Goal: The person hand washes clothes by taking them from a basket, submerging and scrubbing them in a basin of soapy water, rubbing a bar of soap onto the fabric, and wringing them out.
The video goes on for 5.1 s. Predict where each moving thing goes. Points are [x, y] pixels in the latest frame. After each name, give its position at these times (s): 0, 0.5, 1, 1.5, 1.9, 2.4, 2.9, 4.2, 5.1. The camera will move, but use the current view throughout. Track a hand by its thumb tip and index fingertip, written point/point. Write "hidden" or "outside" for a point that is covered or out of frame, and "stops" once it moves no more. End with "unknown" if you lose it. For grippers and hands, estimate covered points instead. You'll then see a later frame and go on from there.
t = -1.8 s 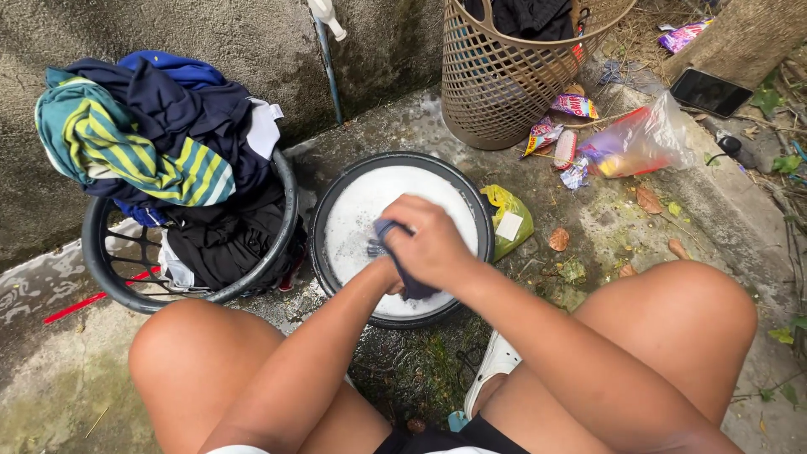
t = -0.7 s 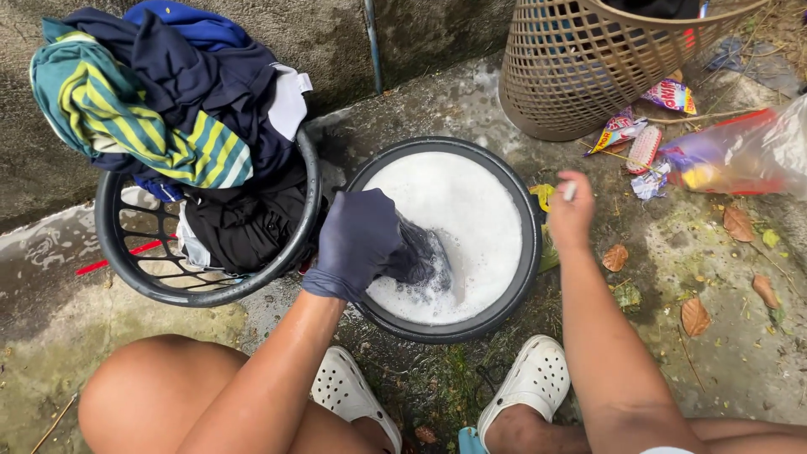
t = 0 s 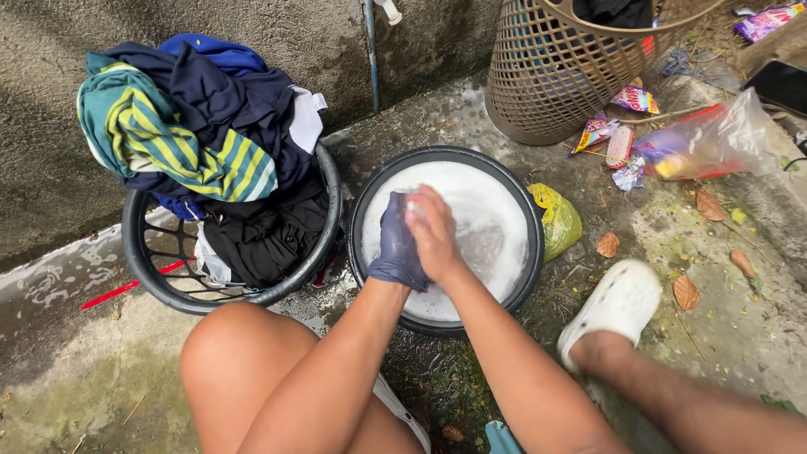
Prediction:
small blue-grey garment: [397, 246] [391, 251] [412, 242] [422, 226] [403, 247] [422, 234] [406, 261] [433, 263] [435, 267]
white bar of soap: [416, 211] [414, 211] [411, 239] [412, 229] [414, 220] [424, 220] [434, 220] [470, 217] [551, 220]
left hand: [395, 190]/[424, 195] [393, 207]/[429, 203] [414, 200]/[444, 215] [410, 214]/[434, 211] [405, 219]/[434, 222] [404, 221]/[435, 221] [412, 217]/[438, 210] [461, 228]/[469, 243] [455, 266]/[458, 276]
right hand: [410, 216]/[410, 196] [412, 211]/[420, 192] [411, 233]/[423, 208] [408, 232]/[428, 213] [409, 223]/[425, 197] [403, 243]/[426, 219] [426, 229]/[436, 201] [456, 228]/[464, 211] [567, 233]/[568, 229]

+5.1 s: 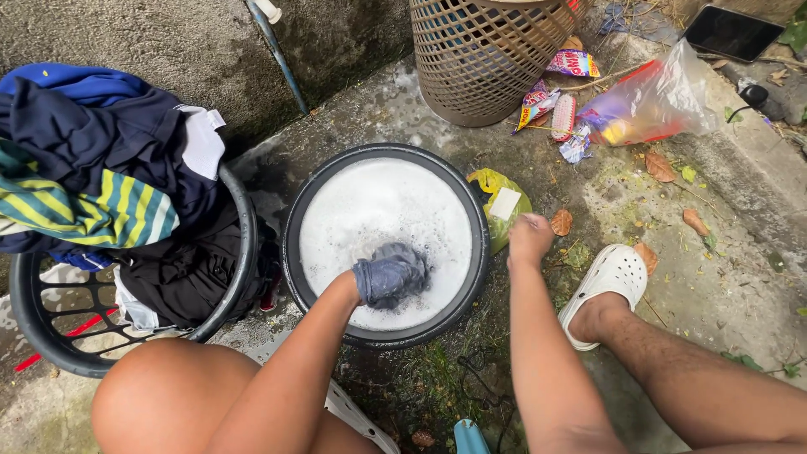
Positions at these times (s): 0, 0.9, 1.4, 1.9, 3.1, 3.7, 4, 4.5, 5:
small blue-grey garment: [391, 275] [347, 262] [410, 262] stops
purple and white detergent sachet: [536, 106] [536, 106] [536, 106] [544, 102] [392, 257] [383, 271] [370, 276] [421, 237] [527, 153]
left hand: [409, 271]/[414, 281] [337, 231]/[354, 248] [416, 222]/[415, 219] [480, 191]/[485, 192] [351, 256]/[368, 235] [353, 253]/[371, 237] [351, 253]/[367, 241] [363, 242]/[370, 245] [381, 224]/[379, 237]
right hand: [519, 218]/[520, 213] [293, 297]/[335, 304] [452, 204]/[460, 209] [515, 124]/[534, 127] [432, 262]/[423, 253] [425, 293]/[413, 289] [411, 297]/[402, 291] [453, 261]/[440, 245] [546, 173]/[539, 156]

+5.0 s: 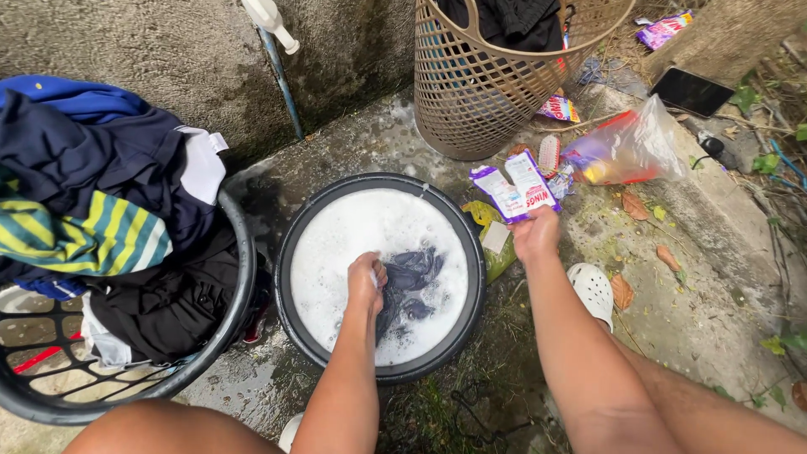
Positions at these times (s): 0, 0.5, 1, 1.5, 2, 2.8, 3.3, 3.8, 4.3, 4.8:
small blue-grey garment: [407, 282] [407, 282] [391, 288] [354, 297] [365, 300] [378, 276] [379, 282] [376, 273] [382, 265] [380, 297]
purple and white detergent sachet: [516, 188] [522, 165] [517, 173] stops
left hand: [373, 253]/[371, 267] [383, 258]/[386, 264] [371, 267]/[376, 273] [355, 275]/[366, 266] [367, 254]/[372, 247] [360, 248]/[379, 251] [376, 303]/[364, 286] [381, 278]/[381, 272] [368, 270]/[372, 252] [373, 257]/[375, 256]
right hand: [533, 207]/[526, 191] [528, 195]/[528, 192] [405, 239]/[398, 244] [356, 280]/[364, 285] [373, 293]/[377, 280] [368, 253]/[383, 259] [407, 296]/[408, 266] [394, 297]/[398, 261] [422, 195]/[404, 188] [403, 223]/[416, 239]

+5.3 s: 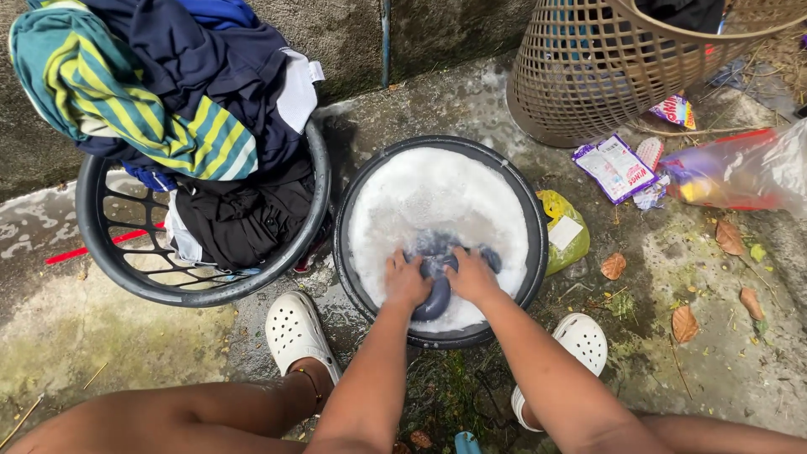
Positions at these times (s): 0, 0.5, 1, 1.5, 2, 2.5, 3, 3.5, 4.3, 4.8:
small blue-grey garment: [438, 269] [439, 283] [462, 246] [466, 239] [460, 226] [428, 234] [429, 230] [440, 259] [466, 203] [457, 193]
left hand: [431, 280]/[423, 258] [425, 286]/[431, 271] [422, 266]/[413, 263] [425, 227]/[430, 218] [423, 245]/[432, 235] [408, 217]/[424, 221] [410, 253]/[401, 224] [450, 288]/[423, 241] [487, 229]/[446, 149] [416, 173]/[423, 135]
right hand: [445, 269]/[455, 254] [463, 267]/[474, 252] [496, 218]/[498, 205] [495, 192]/[509, 188] [519, 170]/[511, 166] [432, 204]/[448, 230] [462, 275]/[458, 233] [464, 251]/[453, 246] [455, 212]/[464, 181] [493, 172]/[493, 159]

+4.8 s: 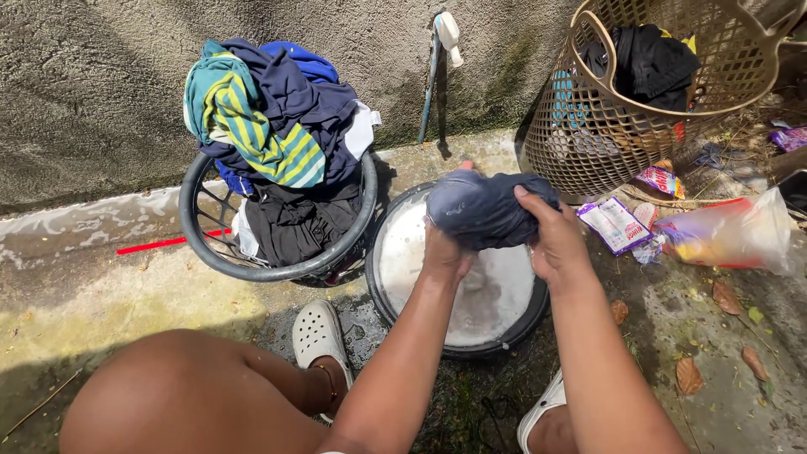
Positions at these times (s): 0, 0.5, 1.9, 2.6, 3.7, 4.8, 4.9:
small blue-grey garment: [489, 211] [494, 192] [538, 167] [493, 161] [470, 236] [641, 36] [641, 36]
left hand: [459, 191]/[466, 165] [524, 202]/[468, 169] [492, 155]/[507, 186] [534, 99]/[539, 116] [495, 202]/[487, 222] [456, 217]/[466, 219] [450, 210]/[456, 210]
right hand: [520, 195]/[520, 186] [525, 195]/[502, 194] [532, 160]/[551, 142] [520, 143]/[537, 145] [452, 255]/[451, 244] [586, 201]/[565, 181] [501, 241]/[496, 244]

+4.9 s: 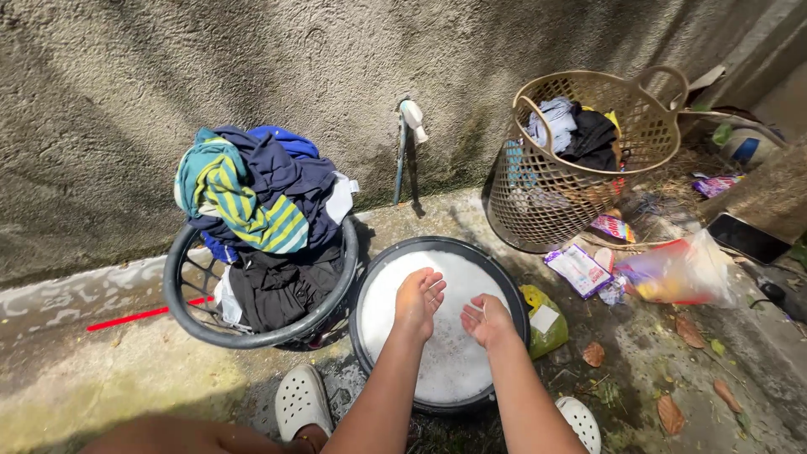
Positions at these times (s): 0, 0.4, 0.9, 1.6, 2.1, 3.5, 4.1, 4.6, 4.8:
crumpled smooth black garment: [284, 288] [284, 288] [283, 290] [209, 282] [198, 283] [230, 277] stops
black textured cloth: hidden hidden hidden [315, 305] [318, 305] [318, 311] [390, 204] [484, 295] [459, 316]
left hand: [424, 271]/[430, 271] [258, 269]/[261, 261] [297, 306]/[250, 316] [219, 285]/[211, 283] [188, 296]/[177, 291] [224, 293]/[226, 302] [385, 238]/[380, 216] [446, 263]/[446, 240] [420, 292]/[409, 285]
right hand: [474, 298]/[471, 301] [364, 280]/[360, 275] [289, 327]/[307, 294] [319, 307]/[314, 282] [317, 314]/[317, 291] [322, 307]/[318, 300] [414, 147]/[386, 136] [547, 280]/[538, 262] [506, 303]/[505, 309]

